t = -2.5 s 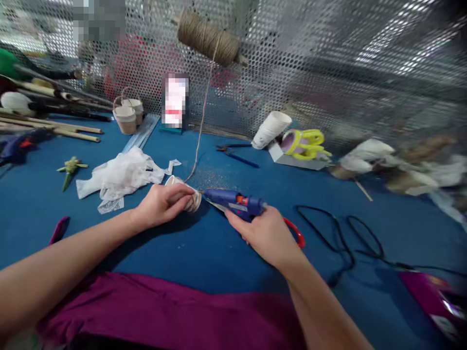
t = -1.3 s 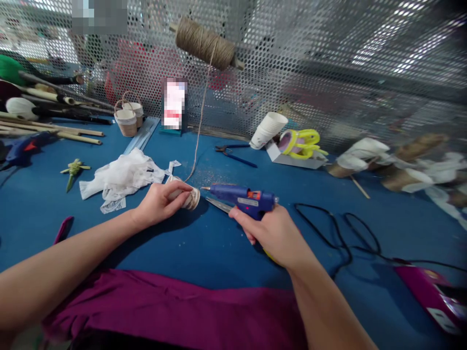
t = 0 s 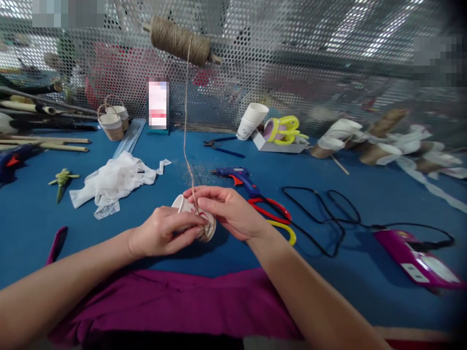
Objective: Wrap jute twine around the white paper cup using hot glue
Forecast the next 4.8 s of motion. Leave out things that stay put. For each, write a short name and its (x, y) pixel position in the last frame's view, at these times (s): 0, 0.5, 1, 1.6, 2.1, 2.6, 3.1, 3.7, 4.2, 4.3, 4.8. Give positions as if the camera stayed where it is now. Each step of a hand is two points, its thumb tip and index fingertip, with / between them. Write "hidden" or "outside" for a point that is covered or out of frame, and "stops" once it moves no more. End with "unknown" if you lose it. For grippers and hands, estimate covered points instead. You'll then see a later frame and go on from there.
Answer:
white paper cup with red print: (196, 218) (194, 216) (194, 216) (193, 213) (193, 213) (184, 203) (186, 202) (184, 198) (193, 198) (190, 200) (194, 211)
jute twine strand: (185, 141) (194, 143) (188, 142) (188, 138) (189, 136) (188, 131) (188, 132) (188, 131) (188, 131) (186, 131) (184, 133)
left hand: (198, 228)/(206, 225) (195, 209)/(199, 206) (193, 211)/(200, 207) (193, 215)/(197, 215) (192, 217)/(198, 217) (184, 193)/(187, 191) (186, 199)/(189, 195) (189, 206)/(193, 201) (193, 213)/(198, 185) (192, 206)/(195, 181) (195, 220)/(206, 206)
right hand: (196, 202)/(193, 201) (208, 188)/(211, 188) (208, 187)/(210, 189) (203, 193)/(206, 195) (201, 194)/(205, 201) (201, 193)/(202, 202) (196, 208)/(203, 209) (200, 203)/(205, 206) (212, 191)/(215, 198) (207, 198)/(211, 205) (211, 190)/(195, 193)

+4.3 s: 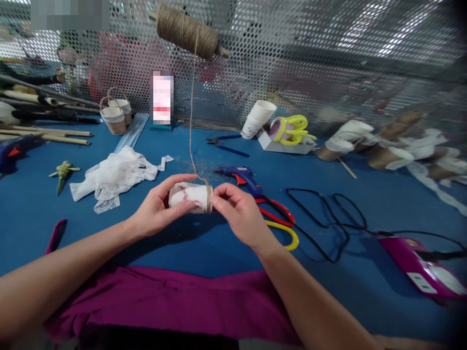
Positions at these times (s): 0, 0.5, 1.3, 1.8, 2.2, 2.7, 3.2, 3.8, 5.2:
white paper cup with red print: (191, 197) (195, 209) (188, 199) stops
blue hot glue gun: (243, 176) (243, 176) (244, 172) (243, 183) (238, 190) (239, 192) (240, 193) stops
jute twine strand: (190, 126) (188, 129) (181, 124) stops
left hand: (194, 204)/(197, 179) (196, 219)/(207, 205) (187, 197)/(193, 194) (184, 191)/(189, 190) stops
right hand: (210, 197)/(213, 204) (213, 188)/(197, 191) (247, 184)/(249, 174) (230, 197)/(240, 209) (227, 205)/(246, 223) (227, 207)/(248, 224) (227, 208)/(240, 221) stops

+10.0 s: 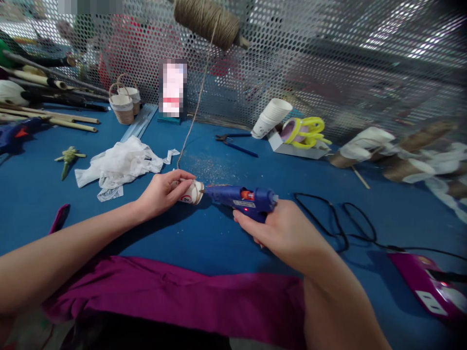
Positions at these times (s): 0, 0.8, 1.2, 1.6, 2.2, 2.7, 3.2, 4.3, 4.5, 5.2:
white paper cup with red print: (190, 192) (192, 194) (192, 194) (195, 194) (202, 211) (202, 214) (198, 211) (202, 219) (203, 219) (201, 215)
blue hot glue gun: (244, 199) (244, 192) (240, 188) (260, 170) (257, 180) stops
jute twine strand: (195, 115) (196, 116) (196, 116) (196, 113) (201, 120) (211, 129) (214, 129) (208, 130) (213, 131) (206, 127)
left hand: (190, 182)/(193, 181) (191, 186)/(195, 183) (192, 186)/(196, 184) (192, 190)/(198, 187) (202, 223)/(214, 219) (201, 207)/(208, 205) (203, 201)/(206, 199) (204, 208)/(210, 207) (203, 209)/(210, 208) (199, 206)/(208, 206)
right hand: (234, 212)/(242, 221) (233, 204)/(247, 221) (228, 201)/(242, 217) (252, 173)/(258, 185) (212, 181)/(197, 197) (221, 182)/(219, 186) (231, 182)/(229, 188) (221, 183)/(221, 191) (219, 184)/(220, 193) (210, 189)/(212, 200)

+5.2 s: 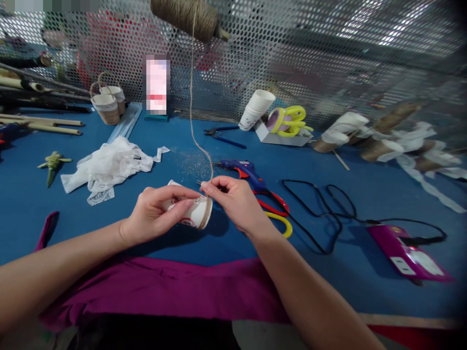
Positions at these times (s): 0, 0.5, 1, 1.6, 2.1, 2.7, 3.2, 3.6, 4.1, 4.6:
white paper cup with red print: (192, 208) (187, 204) (189, 194) (188, 188) (186, 194) (193, 202) (193, 202) (190, 197) (181, 191) (181, 191)
blue hot glue gun: (243, 171) (243, 171) (243, 171) (243, 171) (243, 171) (243, 171) (243, 171) (243, 169) (245, 166) (237, 182)
jute twine strand: (191, 122) (190, 120) (187, 117) (187, 117) (188, 117) (188, 122) (178, 119) (177, 113) stops
left hand: (189, 200)/(199, 199) (187, 189)/(193, 188) (189, 202)/(200, 196) (190, 200)/(200, 188) (191, 190)/(194, 179) (194, 203)/(202, 193) (193, 205)/(200, 194) (186, 190)/(195, 190) (180, 178)/(185, 181) (180, 180)/(187, 182)
right hand: (200, 182)/(203, 193) (194, 183)/(201, 194) (217, 168)/(212, 188) (203, 193)/(209, 195) (200, 206)/(209, 204) (221, 169)/(204, 183) (218, 170)/(199, 175) (247, 179)/(246, 174) (233, 183)/(234, 185) (225, 200)/(235, 211)

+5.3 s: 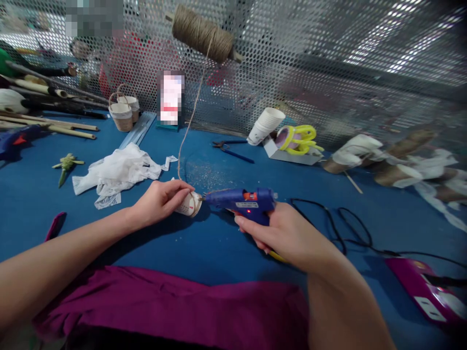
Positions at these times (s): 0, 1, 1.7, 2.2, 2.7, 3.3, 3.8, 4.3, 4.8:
right hand: (232, 221)/(244, 232) (233, 222)/(240, 232) (234, 223)/(241, 233) (234, 219)/(240, 226) (230, 212)/(238, 222) (233, 217)/(241, 228) (233, 224)/(243, 235) (235, 220)/(243, 231) (230, 212)/(239, 222)

